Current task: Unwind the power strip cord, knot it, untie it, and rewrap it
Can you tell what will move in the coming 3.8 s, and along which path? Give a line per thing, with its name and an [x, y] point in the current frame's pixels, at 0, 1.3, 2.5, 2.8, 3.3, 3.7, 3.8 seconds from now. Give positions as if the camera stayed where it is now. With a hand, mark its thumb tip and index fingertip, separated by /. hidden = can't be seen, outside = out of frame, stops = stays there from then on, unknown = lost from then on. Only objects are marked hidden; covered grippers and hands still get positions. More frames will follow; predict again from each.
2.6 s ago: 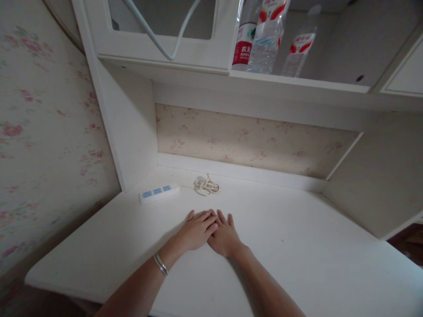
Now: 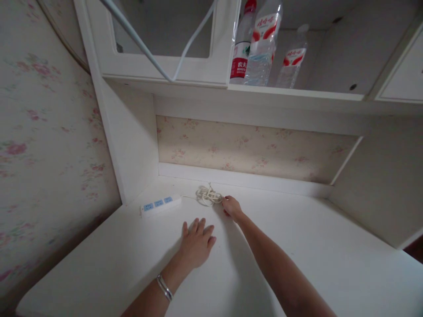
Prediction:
white power strip with cord: [208, 195] [214, 216] [215, 223] [213, 223] stops
left hand: [214, 238]/[214, 227] [221, 234]/[219, 232] [206, 228]/[210, 223] [198, 223]/[199, 229] [206, 224]/[207, 235] [211, 228]/[213, 236] [213, 230]/[216, 235]
right hand: [223, 198]/[224, 200] [233, 228]/[228, 227] [231, 236]/[227, 231] [225, 254]/[222, 240] [228, 241]/[222, 232] [225, 241]/[218, 230] [224, 240]/[218, 229]

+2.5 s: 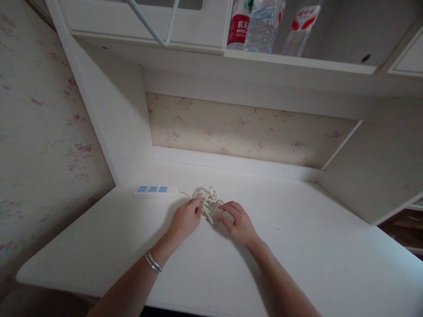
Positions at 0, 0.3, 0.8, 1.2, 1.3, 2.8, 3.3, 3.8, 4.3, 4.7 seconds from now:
left hand: [199, 207]/[203, 202] [191, 203]/[193, 208] [199, 203]/[200, 214] [203, 207]/[205, 214] [205, 208]/[208, 213] [198, 217]/[209, 217] [195, 211]/[198, 206] [196, 202]/[196, 204] [196, 202]/[196, 203] [193, 201]/[193, 201]
right hand: [222, 214]/[218, 209] [216, 229]/[214, 217] [219, 218]/[213, 210] [216, 218]/[210, 209] [215, 217]/[210, 207] [228, 202]/[226, 203] [220, 212]/[220, 210] [212, 222]/[207, 215] [216, 218]/[211, 212] [218, 221]/[215, 215]

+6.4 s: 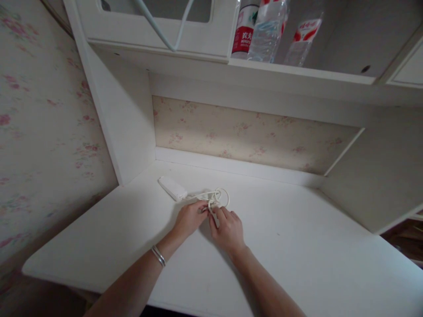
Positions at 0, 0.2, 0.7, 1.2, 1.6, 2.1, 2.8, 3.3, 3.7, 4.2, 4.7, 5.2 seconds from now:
white power strip with cord: [211, 200] [211, 200] [211, 198] [210, 198] [207, 198] [205, 195] [219, 197] [223, 199] [223, 204] [221, 214] [222, 221] [223, 222]
right hand: [215, 215]/[213, 212] [214, 216]/[213, 213] [215, 212]/[215, 210] [230, 202]/[225, 207] [228, 203]/[225, 203] [218, 220]/[219, 213] [255, 214]/[246, 211] [250, 208]/[247, 209] [245, 203]/[242, 200] [232, 208]/[226, 204] [230, 206]/[232, 203] [234, 204]/[240, 203]

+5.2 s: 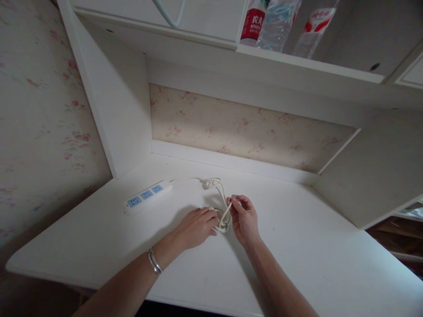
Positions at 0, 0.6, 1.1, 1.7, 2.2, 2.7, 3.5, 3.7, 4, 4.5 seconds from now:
white power strip with cord: [221, 217] [221, 216] [217, 214] [216, 216] [214, 216] [208, 212] stops
left hand: [218, 232]/[218, 227] [213, 222]/[217, 222] [210, 216]/[219, 211] [210, 216]/[215, 215] [207, 214]/[210, 212] [203, 207]/[203, 204] [207, 205]/[210, 206] [209, 206]/[212, 206] [208, 206]/[212, 205] [212, 209]/[215, 210]
right hand: [234, 201]/[239, 199] [235, 201]/[242, 204] [222, 208]/[221, 205] [224, 207]/[221, 202] [226, 208]/[225, 200] [224, 209]/[229, 202] [221, 207]/[224, 203] [216, 211]/[217, 206] stops

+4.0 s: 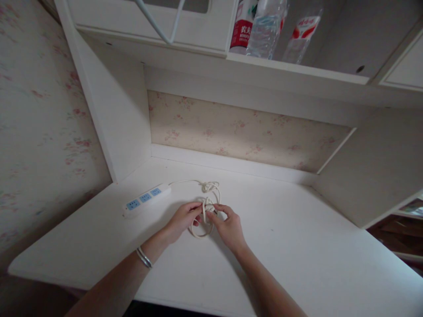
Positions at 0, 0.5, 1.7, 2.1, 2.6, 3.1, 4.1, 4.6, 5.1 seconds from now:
white power strip with cord: [205, 211] [207, 210] [205, 204] [206, 204] [203, 203] [199, 204] [200, 195] [214, 203] [210, 215]
left hand: [205, 207]/[210, 206] [209, 210]/[212, 211] [200, 208]/[204, 202] [202, 213]/[203, 210] [195, 203]/[199, 201] [193, 200]/[193, 201] [190, 200]/[189, 196] [196, 207]/[191, 207] [205, 215]/[205, 215]
right hand: [211, 213]/[213, 207] [213, 211]/[212, 208] [213, 217]/[210, 216] [219, 210]/[217, 208] [217, 212]/[219, 201] [209, 218]/[211, 210] [225, 204]/[224, 197] [237, 204]/[236, 202] [232, 212]/[233, 211]

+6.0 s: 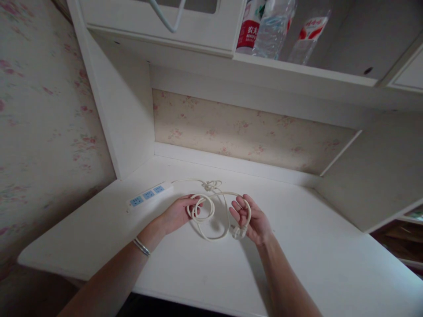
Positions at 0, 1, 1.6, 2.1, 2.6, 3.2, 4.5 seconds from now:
white power strip with cord: [206, 209] [206, 218] [207, 220] stops
left hand: [200, 201]/[203, 201] [206, 212]/[209, 207] [208, 212]/[212, 206] [210, 210]/[213, 207] [208, 209]/[212, 206] [209, 209]/[214, 205] [205, 208]/[210, 203]
right hand: [244, 208]/[243, 197] [237, 198]/[229, 203] [220, 204]/[213, 206] [237, 199]/[233, 196] [240, 196]/[233, 198] [222, 203]/[212, 205] [223, 205]/[217, 205]

